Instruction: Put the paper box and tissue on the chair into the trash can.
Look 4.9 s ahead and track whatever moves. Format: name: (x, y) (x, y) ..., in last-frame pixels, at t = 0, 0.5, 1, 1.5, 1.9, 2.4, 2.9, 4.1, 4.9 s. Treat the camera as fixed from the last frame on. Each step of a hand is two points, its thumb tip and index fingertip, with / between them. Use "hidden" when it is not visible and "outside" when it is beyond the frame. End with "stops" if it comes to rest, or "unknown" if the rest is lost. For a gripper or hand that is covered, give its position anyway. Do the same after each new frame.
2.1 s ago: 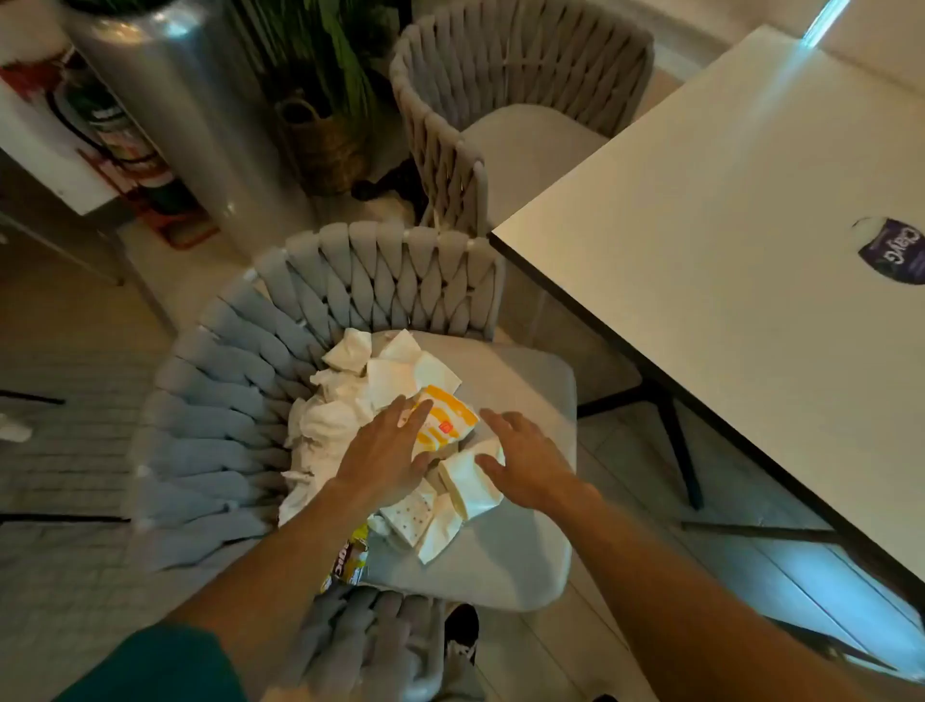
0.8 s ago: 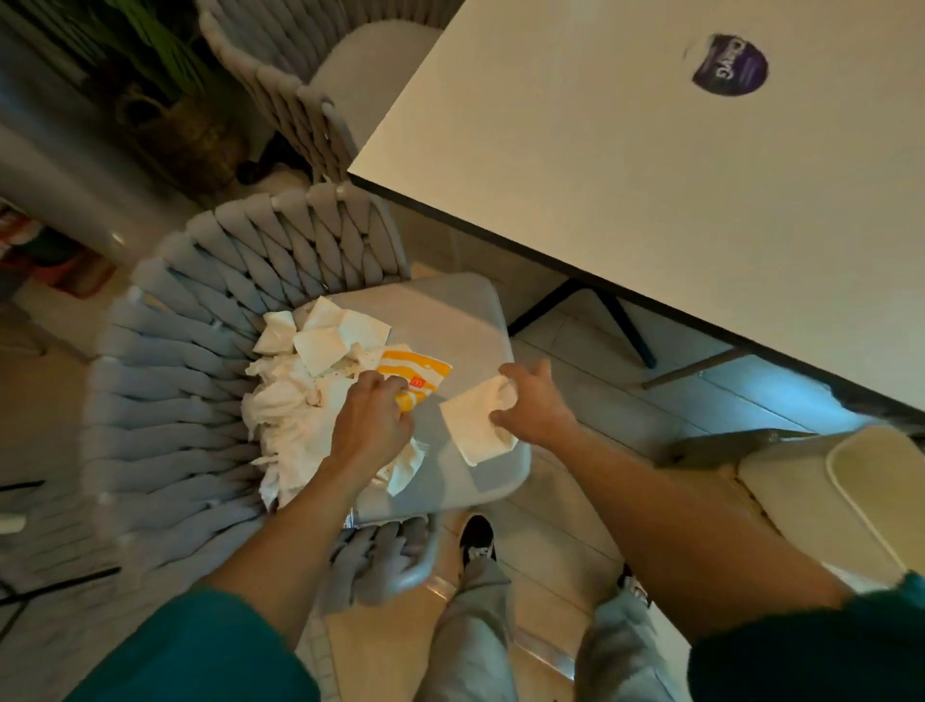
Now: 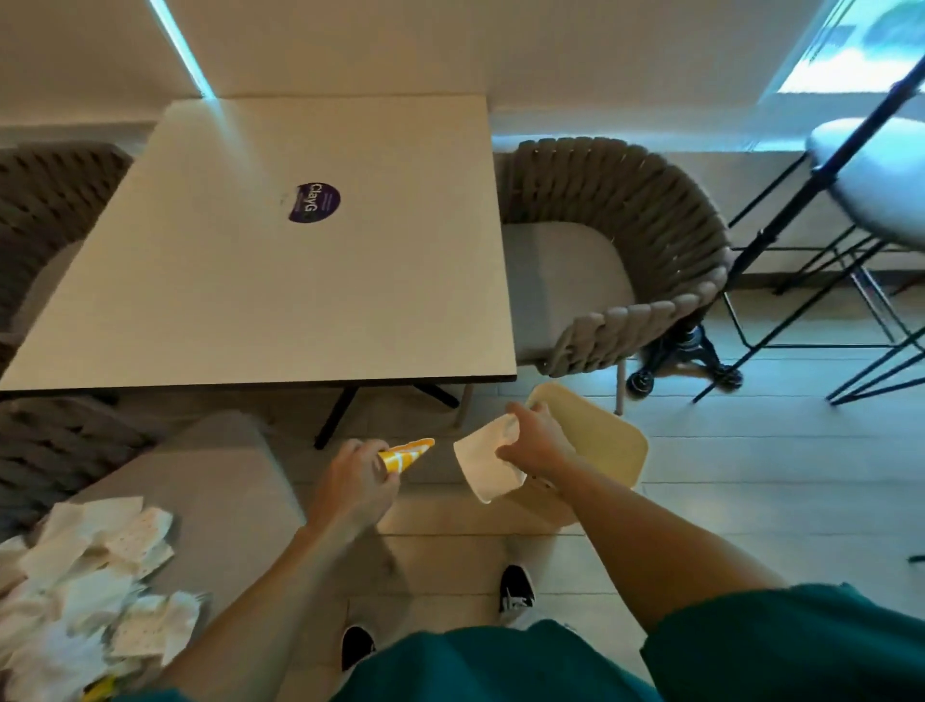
orange striped paper cup: (406, 454) (531, 417) (596, 405) hidden hidden hidden hidden hidden hidden
flattened white paper cup: (488, 459) (595, 425) (615, 450) hidden hidden hidden hidden hidden hidden
flattened polka-dot paper cup: (140, 630) (140, 630) (140, 630) (140, 630) (140, 630) (140, 630) (140, 630) (151, 610) (151, 631)
flattened polka-dot paper cup: (140, 533) (140, 533) (140, 533) (140, 533) (140, 533) (140, 533) (140, 533) (132, 533) (185, 552)
left hand: (395, 469)/(389, 445) (525, 426)/(515, 407) (594, 411)/(578, 377) (478, 447)/(471, 425) (308, 528)/(306, 503) (114, 681)/(111, 659) (47, 701)/(58, 676) (143, 611)/(144, 603) (122, 635)/(122, 615)
right hand: (498, 452)/(508, 408) (608, 424)/(620, 382) (624, 417)/(630, 383) (543, 440)/(543, 414) (392, 502)/(394, 464) (187, 604)/(198, 567) (113, 635)/(124, 602) (142, 538)/(152, 508) (187, 557)/(187, 519)

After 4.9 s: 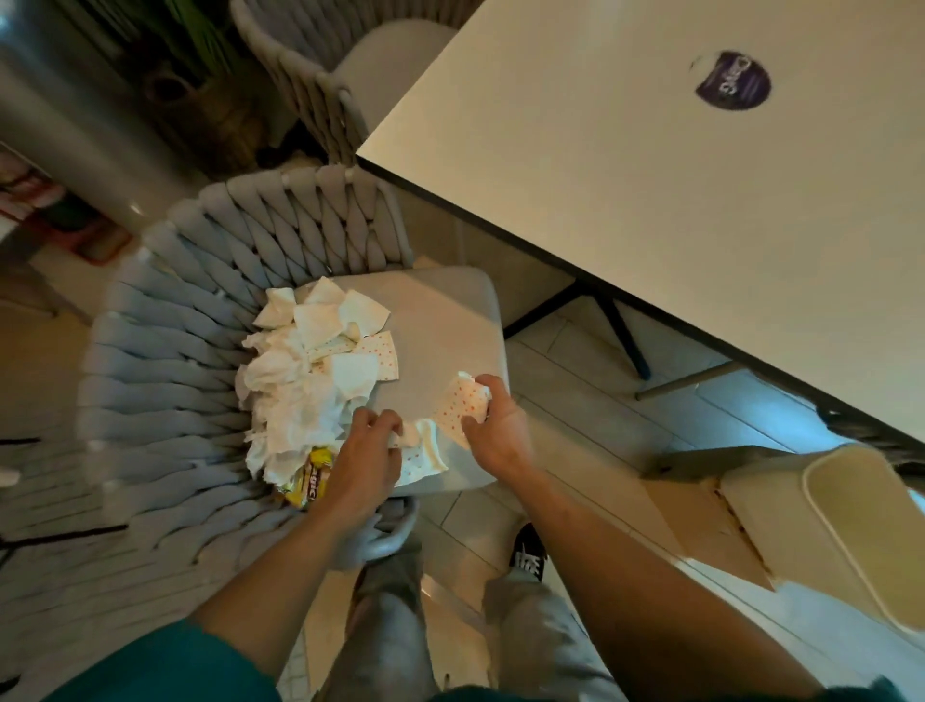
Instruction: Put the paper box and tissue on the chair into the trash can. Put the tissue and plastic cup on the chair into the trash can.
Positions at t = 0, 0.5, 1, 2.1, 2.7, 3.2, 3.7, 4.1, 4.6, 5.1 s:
flattened polka-dot paper cup: (412, 459) (512, 495) (688, 509) outside hidden hidden hidden hidden hidden hidden
flattened polka-dot paper cup: (464, 408) (597, 473) (796, 541) hidden hidden hidden hidden hidden hidden hidden
crushed white paper cup: (431, 443) (431, 443) (431, 443) (431, 443) (431, 443) (431, 443) (431, 443) (431, 443) (416, 437) (425, 419)
flattened white paper cup: (353, 375) (353, 375) (353, 375) (353, 375) (353, 375) (353, 375) (353, 375) (353, 375) (365, 374) (377, 355)
left hand: (393, 449)/(399, 432) (506, 483)/(514, 465) (679, 490)/(708, 477) outside (820, 540)/(808, 499) (542, 507)/(534, 468) (393, 465)/(381, 434) (360, 414)/(365, 386) (356, 401)/(375, 362) (372, 394)/(384, 346)
right hand: (467, 416)/(477, 379) (607, 482)/(619, 435) (799, 551)/(828, 512) outside (895, 563)/(884, 525) (622, 508)/(618, 465) (467, 472)/(461, 430) (412, 454)/(429, 409) (402, 448)/(422, 405) (419, 433)/(428, 393)

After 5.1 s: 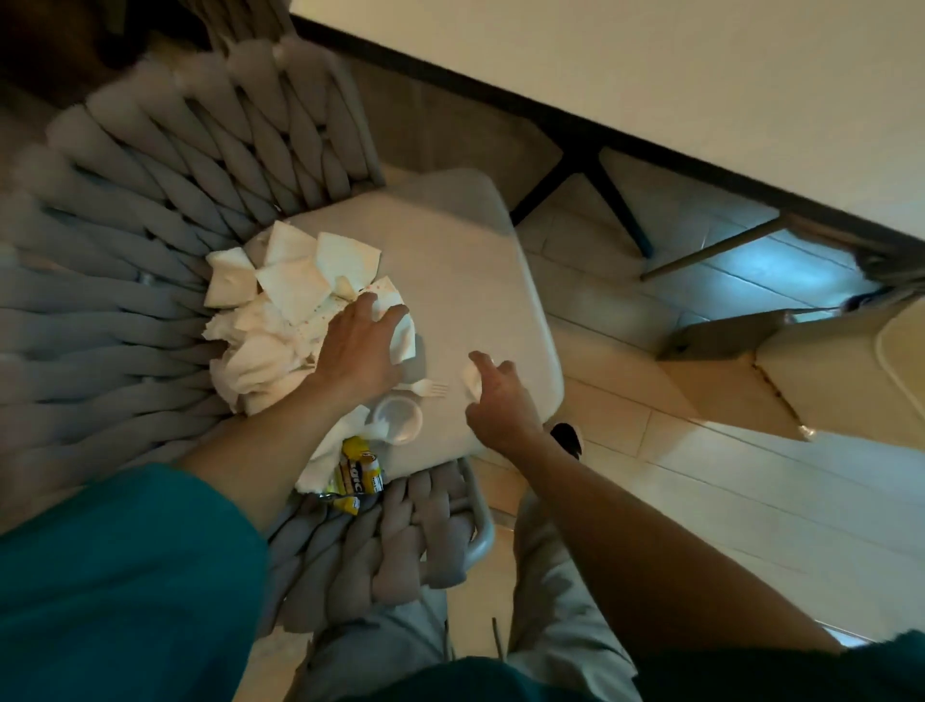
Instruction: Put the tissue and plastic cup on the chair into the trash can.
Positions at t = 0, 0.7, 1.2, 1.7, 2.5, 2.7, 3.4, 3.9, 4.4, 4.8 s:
crushed white paper cup: (473, 381) (717, 419) outside outside hidden hidden hidden hidden hidden hidden
flattened white paper cup: (393, 318) (617, 399) (841, 397) outside outside hidden hidden hidden hidden hidden
left hand: (405, 369)/(400, 305) (653, 451)/(625, 377) (867, 459)/(857, 378) outside outside outside (783, 491)/(745, 433) (558, 509)/(518, 462) (367, 390)/(342, 349) (316, 303)/(306, 263)
right hand: (476, 403)/(471, 352) (719, 450)/(727, 381) outside outside outside outside (853, 446)/(828, 389) (638, 432)/(609, 386) (449, 354)/(434, 301) (373, 322)/(376, 276)

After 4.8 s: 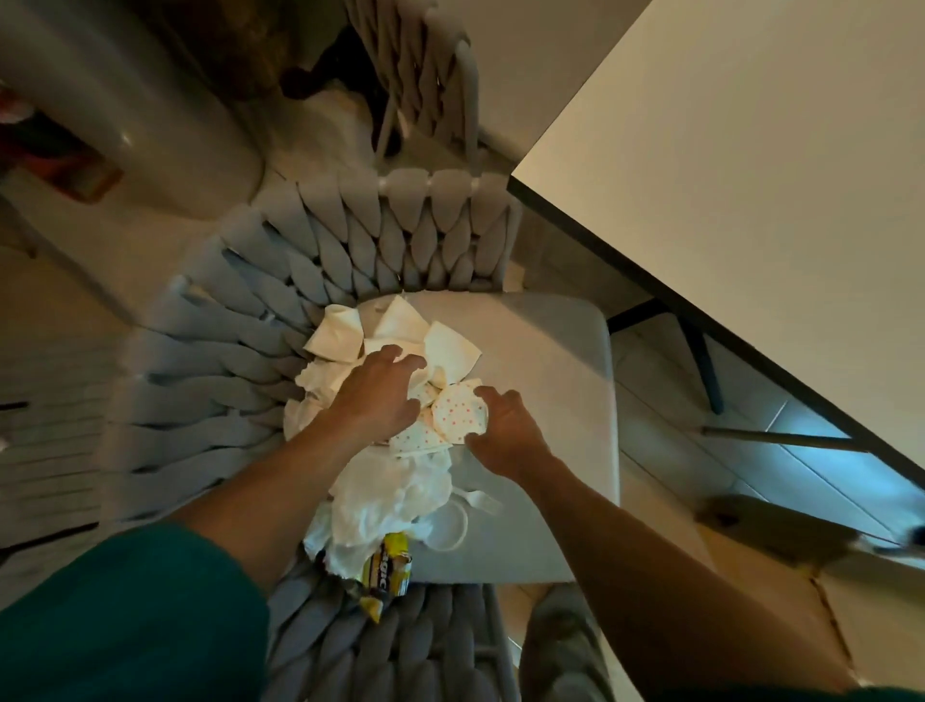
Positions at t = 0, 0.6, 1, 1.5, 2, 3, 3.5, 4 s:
flattened polka-dot paper cup: (458, 412) (452, 408) (467, 440) (601, 532) (802, 667) outside hidden hidden
flattened white paper cup: (396, 356) (414, 365) (435, 400) (540, 540) (723, 701) outside outside hidden
left hand: (419, 400)/(422, 356) (419, 392)/(431, 342) (436, 420)/(443, 370) (538, 559)/(560, 520) outside/(752, 683) outside outside outside
right hand: (465, 434)/(479, 387) (428, 427)/(464, 384) (492, 441)/(499, 404) (634, 549)/(630, 528) outside/(839, 681) outside outside outside

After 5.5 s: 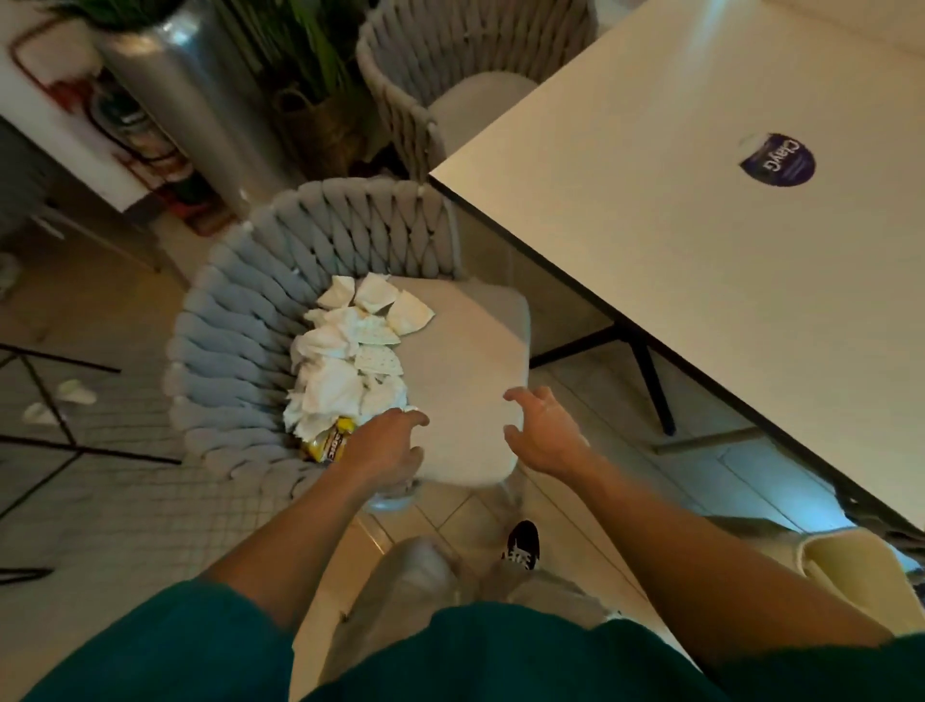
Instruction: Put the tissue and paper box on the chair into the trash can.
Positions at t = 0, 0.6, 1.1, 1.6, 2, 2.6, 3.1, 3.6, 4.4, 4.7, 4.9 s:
flattened white paper cup: (409, 313) (409, 313) (409, 313) (413, 319) (443, 346) (539, 432) (634, 528) (839, 637) stops
flattened polka-dot paper cup: (374, 331) (374, 331) (374, 331) (384, 330) (399, 342) (455, 423) (540, 483) (725, 545) (851, 606) (810, 570) (810, 570)
left hand: (424, 443)/(430, 413) (355, 345)/(367, 327) (356, 355)/(375, 334) (375, 336)/(387, 325) (384, 344)/(396, 331) (456, 439)/(462, 411) (550, 515)/(565, 480) (800, 607)/(814, 566) outside outside (924, 659)/(911, 618)
right hand: (507, 424)/(506, 391) (412, 337)/(418, 314) (397, 325)/(397, 294) (399, 329)/(407, 312) (428, 353)/(439, 337) (533, 454)/(545, 423) (633, 572)/(655, 534) (881, 701)/(907, 670) outside outside outside

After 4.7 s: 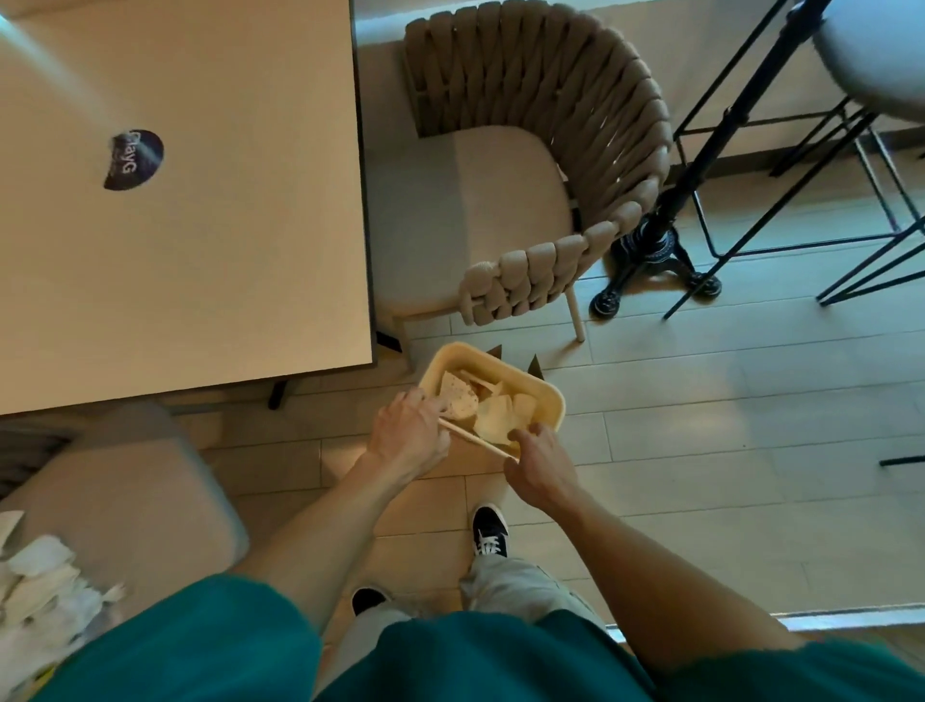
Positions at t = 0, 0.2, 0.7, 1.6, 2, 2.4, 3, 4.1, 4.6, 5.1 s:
crushed white paper cup: outside outside outside outside outside outside outside outside outside (114, 570)
flattened white paper cup: outside outside outside outside outside outside outside outside (22, 597) (220, 524)
left hand: (448, 427)/(447, 403) (412, 449)/(409, 421) (257, 582)/(245, 553) outside outside outside outside outside outside (125, 606)/(125, 566)
right hand: (507, 457)/(508, 436) (475, 461)/(470, 429) (317, 532)/(307, 487) outside outside outside outside outside outside/(13, 590) (191, 580)/(216, 513)

